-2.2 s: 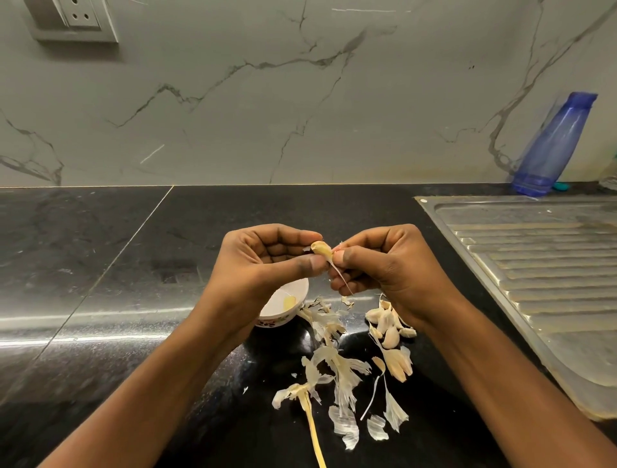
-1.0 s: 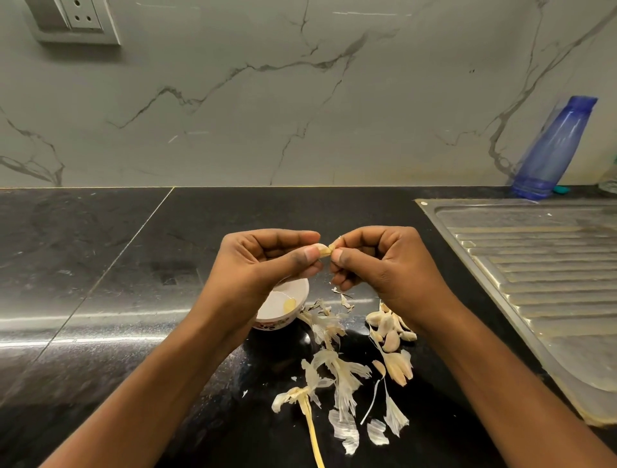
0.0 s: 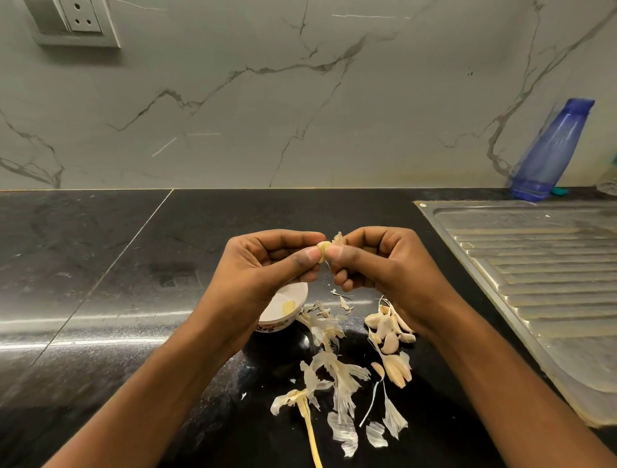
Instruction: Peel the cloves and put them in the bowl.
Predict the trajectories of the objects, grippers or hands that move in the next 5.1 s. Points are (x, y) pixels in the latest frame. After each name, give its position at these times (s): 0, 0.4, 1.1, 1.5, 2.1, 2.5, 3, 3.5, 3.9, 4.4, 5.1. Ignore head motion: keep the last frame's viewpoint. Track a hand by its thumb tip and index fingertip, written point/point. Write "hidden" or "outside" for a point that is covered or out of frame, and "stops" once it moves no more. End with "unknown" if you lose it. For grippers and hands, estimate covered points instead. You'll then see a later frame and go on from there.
right hand: (339, 253)/(332, 255) (332, 260)/(327, 256) (343, 270)/(344, 261) (344, 260)/(337, 259) (338, 267)/(329, 261) (337, 262)/(329, 259) (334, 262)/(329, 262) (334, 260)/(331, 262) (335, 262)/(336, 266) (337, 262)/(337, 266) (359, 271)/(344, 278)

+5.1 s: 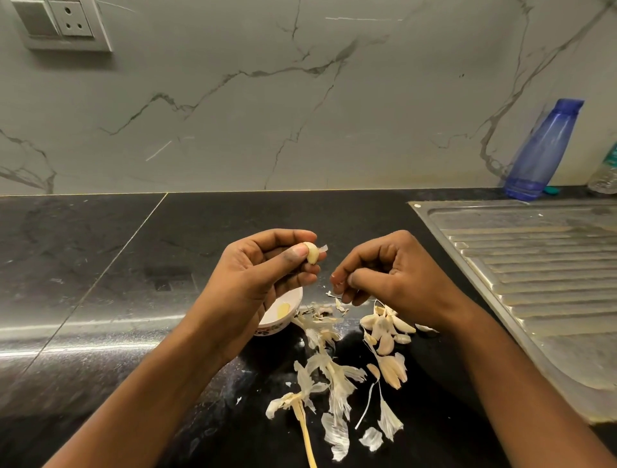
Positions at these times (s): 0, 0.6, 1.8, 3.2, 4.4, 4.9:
small yellowish garlic clove: (311, 252) (317, 257) (325, 260) (314, 255) (321, 271) (321, 272)
left hand: (299, 254)/(310, 238) (302, 259)/(313, 246) (314, 266)/(326, 247) (309, 261)/(315, 237) (312, 277)/(314, 257) (312, 278)/(314, 257)
right hand: (353, 272)/(338, 280) (333, 268)/(325, 264) (338, 269)/(332, 276) (335, 320)/(338, 309) (335, 272)/(329, 270) (332, 275)/(328, 271)

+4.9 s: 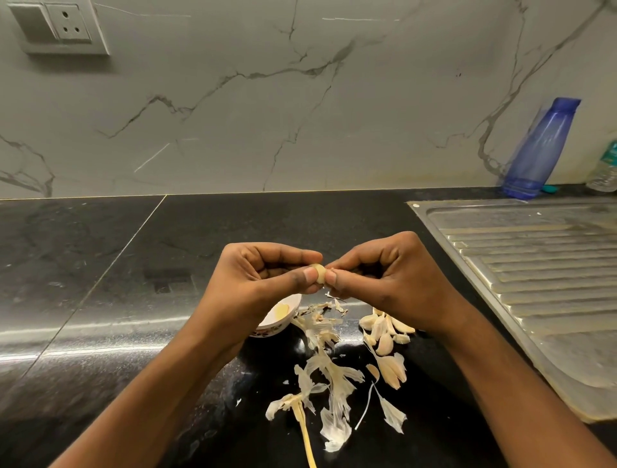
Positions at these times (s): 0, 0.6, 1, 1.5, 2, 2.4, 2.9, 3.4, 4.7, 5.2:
small yellowish garlic clove: (319, 273) (319, 268) (312, 257) (318, 266) (319, 263) (315, 259) (317, 267) (307, 258) (270, 292) hidden
left hand: (311, 279)/(313, 258) (308, 277)/(314, 257) (302, 266)/(310, 245) (305, 265)/(309, 253) (311, 269)/(315, 252) (309, 266)/(314, 245) (310, 272)/(314, 252) (298, 265)/(311, 247) (270, 290)/(277, 277) (316, 290)/(321, 282)
right hand: (330, 276)/(326, 271) (331, 267)/(329, 265) (338, 265)/(337, 263) (332, 281)/(334, 277) (329, 273)/(324, 258) (330, 266)/(320, 262) (329, 267)/(321, 270) (341, 264)/(340, 272) (377, 321)/(367, 317) (366, 334)/(362, 324)

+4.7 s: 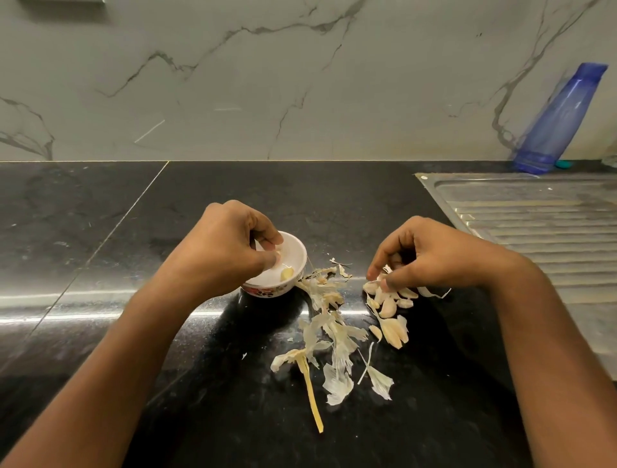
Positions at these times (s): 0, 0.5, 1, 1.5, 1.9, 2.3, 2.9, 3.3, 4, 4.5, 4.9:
pale garlic clove: (371, 288) (374, 289) (367, 277) (347, 227) (337, 225) (336, 233) (328, 223) (331, 235) stops
left hand: (275, 253)/(283, 240) (321, 252)/(327, 244) (341, 265)/(346, 258) (341, 245)/(341, 242) (331, 237)/(331, 227) (320, 229)/(330, 233) (319, 229)/(325, 217) (322, 237)/(329, 226) stops
right hand: (382, 285)/(372, 281) (370, 297)/(367, 287) (364, 288)/(364, 273) (360, 241)/(351, 220) (353, 238)/(340, 218) (349, 247)/(341, 223) (344, 234)/(339, 221) (340, 237)/(334, 237) (341, 239)/(334, 238) (342, 240)/(334, 238) (339, 235)/(336, 235)

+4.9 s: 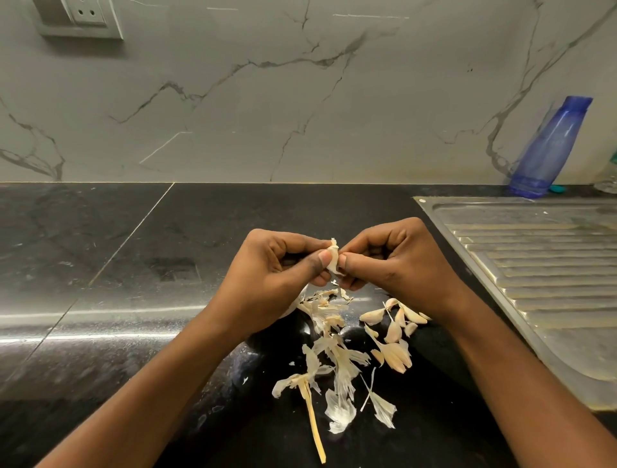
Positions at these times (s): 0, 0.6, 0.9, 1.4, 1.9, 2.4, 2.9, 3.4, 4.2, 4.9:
pale garlic clove: (333, 257) (328, 247) (324, 244) (332, 250) (335, 257) (333, 253) stops
left hand: (323, 258)/(334, 246) (323, 266)/(333, 243) (316, 258)/(328, 236) (325, 272)/(333, 246) (328, 275)/(337, 251) (326, 269)/(336, 247) (324, 266)/(335, 244) (325, 256)/(336, 243) (325, 263)/(330, 240) (329, 262)/(331, 239)
right hand: (341, 258)/(338, 258) (342, 250)/(341, 253) (354, 242)/(353, 249) (347, 257)/(342, 250) (351, 261)/(344, 257) (350, 252)/(345, 250) (348, 253)/(342, 251) (341, 253)/(341, 252) (351, 252)/(342, 256) (347, 258)/(342, 256)

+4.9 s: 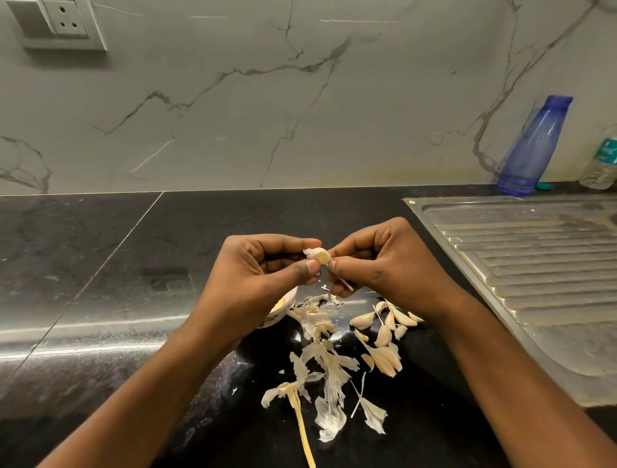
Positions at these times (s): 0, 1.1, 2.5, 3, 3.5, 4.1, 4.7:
pale garlic clove: (319, 256) (318, 262) (313, 256) (314, 255) (316, 258) (306, 249) (313, 255)
left hand: (315, 268)/(317, 244) (308, 263)/(313, 251) (304, 259)/(304, 246) (303, 259)/(304, 245) (314, 263)/(309, 254) (293, 253)/(294, 244) (309, 267)/(307, 248)
right hand: (335, 263)/(329, 262) (339, 271)/(341, 280) (326, 265)/(326, 271) (331, 263)/(330, 268) (330, 266)/(330, 270) (338, 268)/(343, 263) (327, 265)/(322, 264)

